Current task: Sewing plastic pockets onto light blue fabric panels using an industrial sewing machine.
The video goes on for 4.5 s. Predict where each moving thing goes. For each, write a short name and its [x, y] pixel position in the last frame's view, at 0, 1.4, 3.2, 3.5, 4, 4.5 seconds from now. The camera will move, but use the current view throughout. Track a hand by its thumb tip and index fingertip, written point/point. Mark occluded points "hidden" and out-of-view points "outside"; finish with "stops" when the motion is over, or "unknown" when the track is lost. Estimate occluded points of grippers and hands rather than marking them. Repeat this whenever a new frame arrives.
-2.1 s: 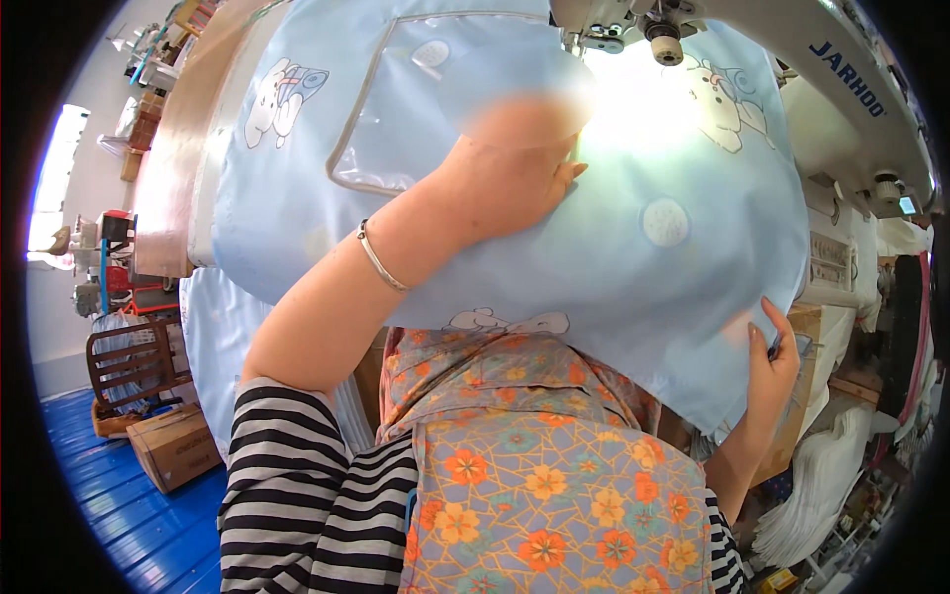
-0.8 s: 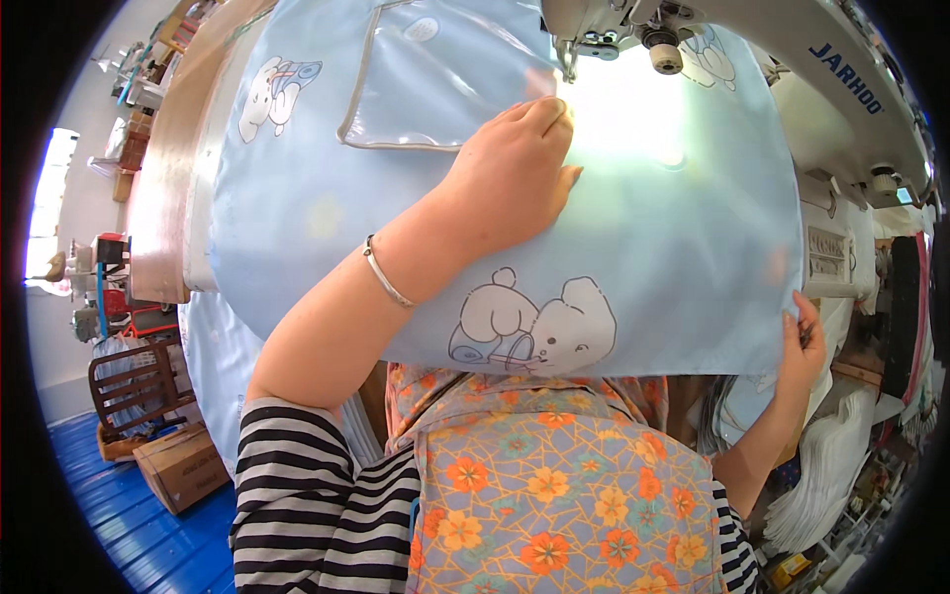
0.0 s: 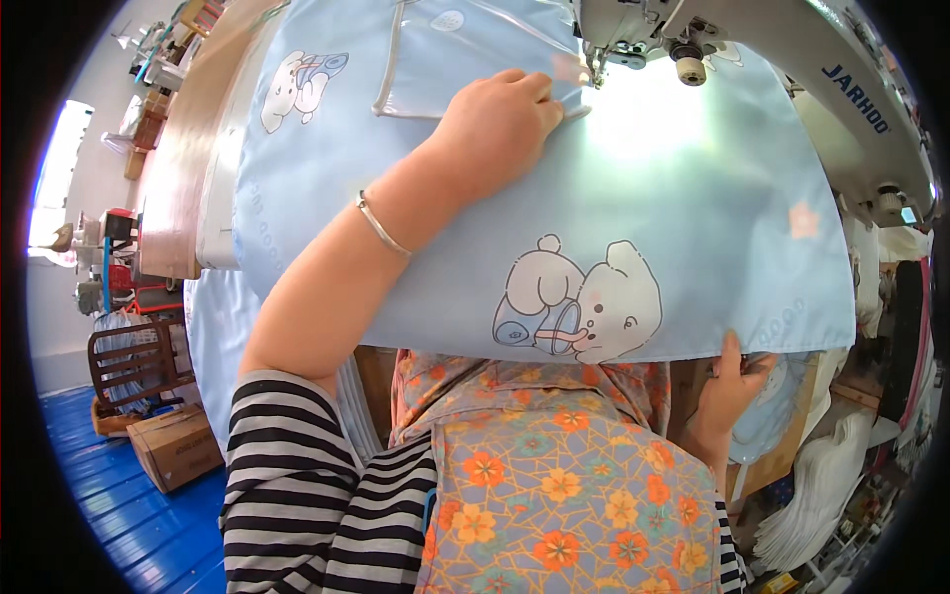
light blue printed fabric panel: [534, 163] [496, 196] [501, 192] [489, 193] [499, 198] [501, 189]
clear plastic pocket with gray trim: [482, 52] [441, 73] [485, 109] [477, 111] [477, 110] [482, 100]
small dark thread snips: [747, 365] [799, 233] [627, 200] [618, 209] stops
left hand: [543, 122]/[548, 114] [547, 122]/[571, 101] [446, 211]/[458, 168] [357, 201]/[375, 179] [350, 196]/[368, 178] [346, 187]/[363, 166]
right hand: [733, 333]/[761, 317] [781, 214]/[793, 190] [637, 186]/[617, 167] [632, 195]/[609, 180] [629, 202]/[609, 186] [619, 192]/[611, 181]

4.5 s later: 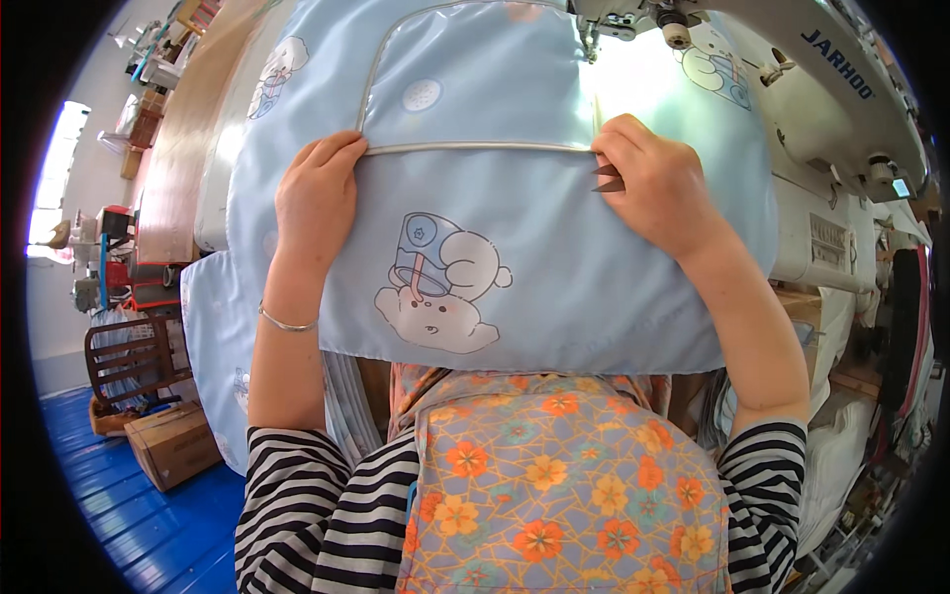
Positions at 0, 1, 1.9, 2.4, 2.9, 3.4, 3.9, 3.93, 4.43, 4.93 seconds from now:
light blue printed fabric panel: [497, 166] [492, 137] [481, 110] [430, 105] [443, 99] [467, 93] [406, 34] [402, 30] outside hidden
light blue printed fabric panel: [223, 349] [223, 349] [223, 349] [223, 349] [223, 349] [223, 349] [223, 349] [223, 349] [223, 349] [244, 365]
clear plastic pocket with gray trim: [479, 77] [475, 46] [471, 18] [471, 18] [472, 12] outside outside outside hidden hidden
small dark thread snips: [609, 180] [607, 118] [665, 115] [577, 123] [409, 67] [796, 207] [721, 103] [719, 95] [726, 112] [751, 208]
left hand: [345, 164]/[362, 144] [354, 101]/[365, 91] [353, 129]/[355, 106] [417, 182]/[415, 144] [370, 73]/[370, 77] [498, 295]/[518, 239] [468, 176]/[473, 150] [464, 165]/[467, 144] [467, 42]/[461, 23] [321, 313]/[299, 302]
right hand: [613, 167]/[606, 155] [616, 121]/[597, 96] [662, 116]/[641, 93] [567, 134]/[557, 103] [401, 75]/[416, 62] [771, 200]/[780, 187] [712, 115]/[716, 96] [710, 106]/[714, 89] [716, 104]/[709, 95] [732, 192]/[727, 171]

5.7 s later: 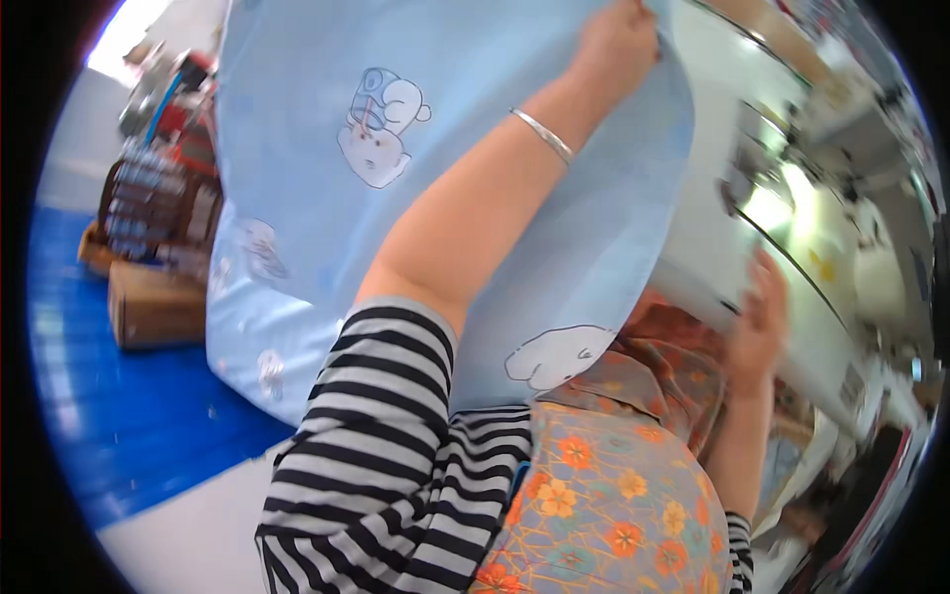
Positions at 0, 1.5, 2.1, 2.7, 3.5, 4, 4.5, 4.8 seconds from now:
light blue printed fabric panel: [430, 186] [661, 238] [698, 257] [682, 225] [670, 238] [675, 244] [713, 293] [731, 298]
puppy-print plastic pocket with gray trim: hidden [788, 481] [788, 481] [788, 481] [788, 481] [788, 481] [788, 481] [757, 491]
left hand: [631, 34]/[631, 21] [741, 194]/[749, 166] [378, 93]/[351, 81] [397, 55]/[378, 57] [386, 49]/[372, 51] [399, 43]/[385, 43] [695, 202]/[723, 168] [683, 300]/[728, 259]
right hand: [746, 308]/[745, 266] [760, 288]/[759, 260] [780, 422]/[781, 406] [785, 404]/[789, 386] [786, 402]/[792, 385] [781, 407]/[792, 391] [726, 448]/[732, 435] [728, 463]/[739, 459]

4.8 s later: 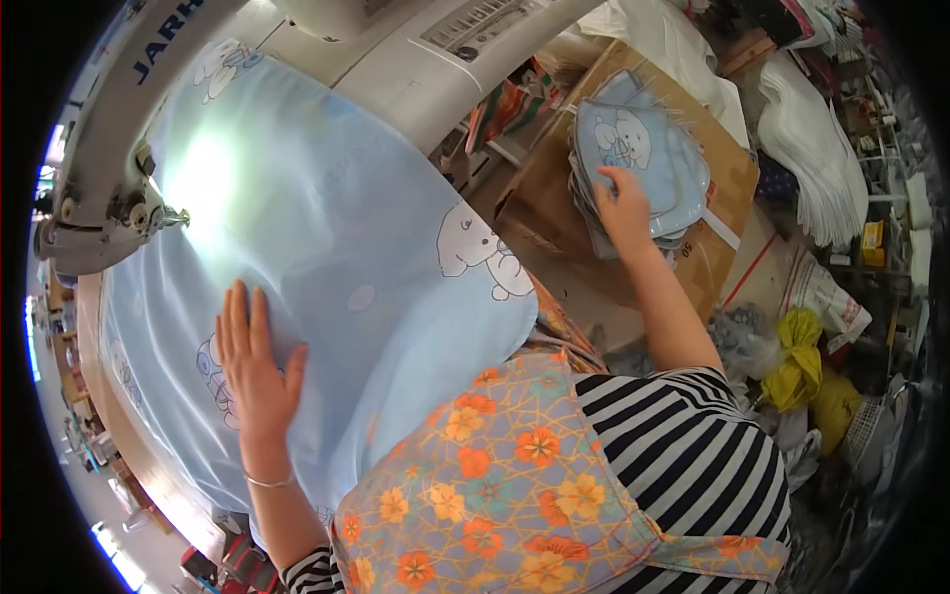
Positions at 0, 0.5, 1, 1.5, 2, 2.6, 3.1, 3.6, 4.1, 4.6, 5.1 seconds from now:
light blue printed fabric panel: [297, 275] [285, 298] [252, 359] [252, 359] [252, 359] [252, 359] [266, 327] [261, 326] [264, 330] [258, 339] [289, 321]
puppy-print plastic pocket with gray trim: [641, 160] [631, 149] [220, 388] [223, 395] [221, 420] [220, 433] [216, 345] [209, 349] [208, 346] [191, 357] [189, 343]
small dark thread snips: hidden hidden hidden [282, 324] [227, 252] [238, 271] [233, 235] [231, 209] [245, 207] [262, 259] [274, 259]
left hand: [296, 339]/[257, 287] [347, 351]/[332, 307] [238, 392]/[214, 366] [195, 263]/[201, 257] [196, 296]/[202, 286] [212, 329]/[214, 323] [212, 256]/[205, 241] [224, 246]/[204, 222] [221, 242]/[206, 225] [213, 268]/[197, 244] [256, 511]/[256, 504]
right hand: [594, 191]/[592, 175] [609, 159]/[615, 162] [312, 335]/[275, 335] [270, 320]/[245, 313] [212, 275]/[204, 267] [230, 296]/[229, 292] [213, 203]/[224, 193] [234, 204]/[211, 210] [248, 200]/[226, 205] [262, 248]/[236, 262] [271, 244]/[246, 258]

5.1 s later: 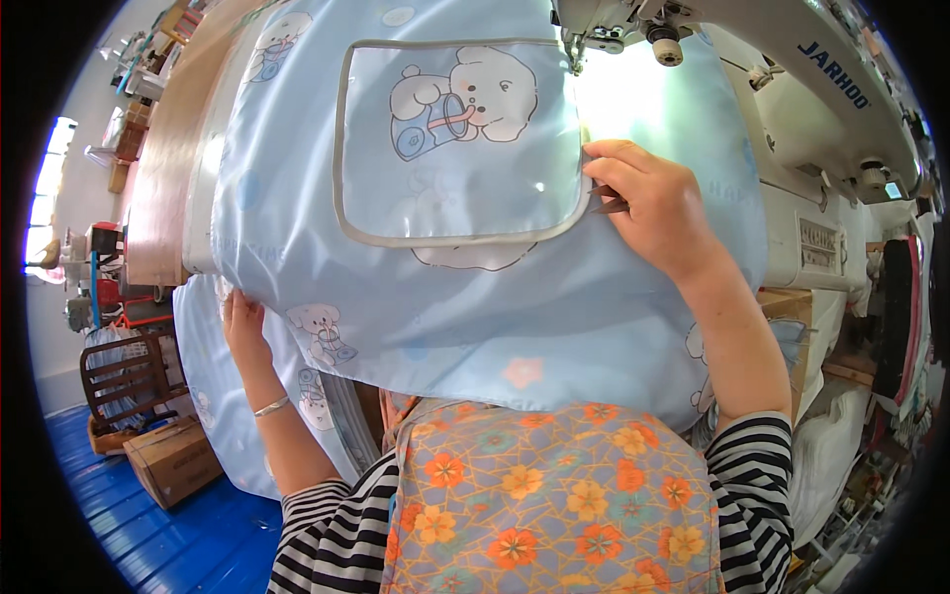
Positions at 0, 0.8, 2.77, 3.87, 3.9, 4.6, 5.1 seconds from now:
light blue printed fabric panel: [482, 215] [468, 228] [502, 210] [509, 214] [506, 215] [505, 195] [510, 195]
puppy-print plastic pocket with gray trim: [460, 141] [453, 109] [462, 93] [449, 73] [447, 75] [435, 103] [438, 104]
small dark thread snips: [610, 202] [599, 221] [755, 343] [731, 352] [732, 348] [789, 227] [719, 358]
left hand: [229, 294]/[233, 286] [360, 198]/[375, 180] [546, 147]/[575, 126] [546, 101]/[564, 91] [546, 99]/[564, 89] [550, 102]/[560, 89] [554, 109]/[561, 87]
right hand: [614, 188]/[596, 171] [597, 204]/[578, 186] [733, 332]/[737, 335] [705, 324]/[736, 305] [710, 319]/[739, 300] [773, 215]/[794, 189] [690, 346]/[692, 321]

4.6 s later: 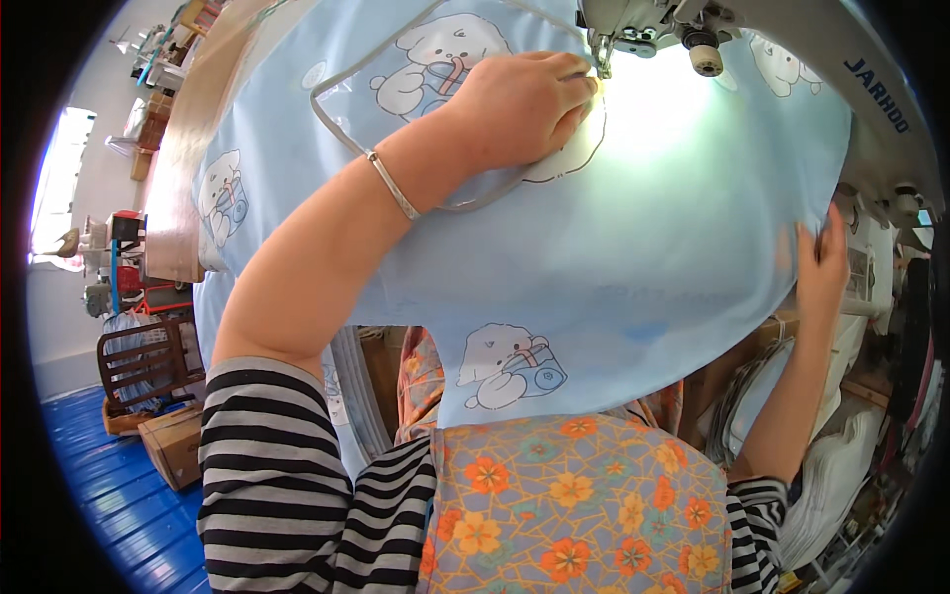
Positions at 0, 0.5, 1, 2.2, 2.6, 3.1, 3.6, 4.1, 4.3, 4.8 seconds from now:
light blue printed fabric panel: [527, 200] [534, 202] [535, 195] [528, 190] [534, 186] [540, 179] [546, 181] [547, 184] [538, 183] [526, 194]
puppy-print plastic pocket with gray trim: [453, 104] [456, 105] [477, 120] [477, 102] [485, 95] [485, 69] [482, 62] [478, 69] [465, 78] [465, 79]
small dark thread snips: [819, 247] [739, 381] [833, 297] [674, 399] [679, 406] [732, 392] [802, 358] [807, 292] [813, 227] [728, 354]
left hand: [576, 105]/[586, 90] [580, 112]/[587, 88] [603, 135]/[594, 93] [585, 186]/[597, 147] [591, 189]/[600, 149] [595, 147]/[600, 117] [581, 122]/[590, 99] [579, 127]/[591, 93] [583, 129]/[586, 98] [571, 105]/[575, 94]
right hand: [804, 233]/[827, 206] [710, 366]/[715, 340] [812, 280]/[816, 254] [704, 367]/[702, 369] [701, 379]/[709, 369] [753, 359]/[753, 356] [791, 324]/[810, 313] [785, 269]/[817, 240] [794, 214]/[814, 183] [710, 329]/[736, 291]

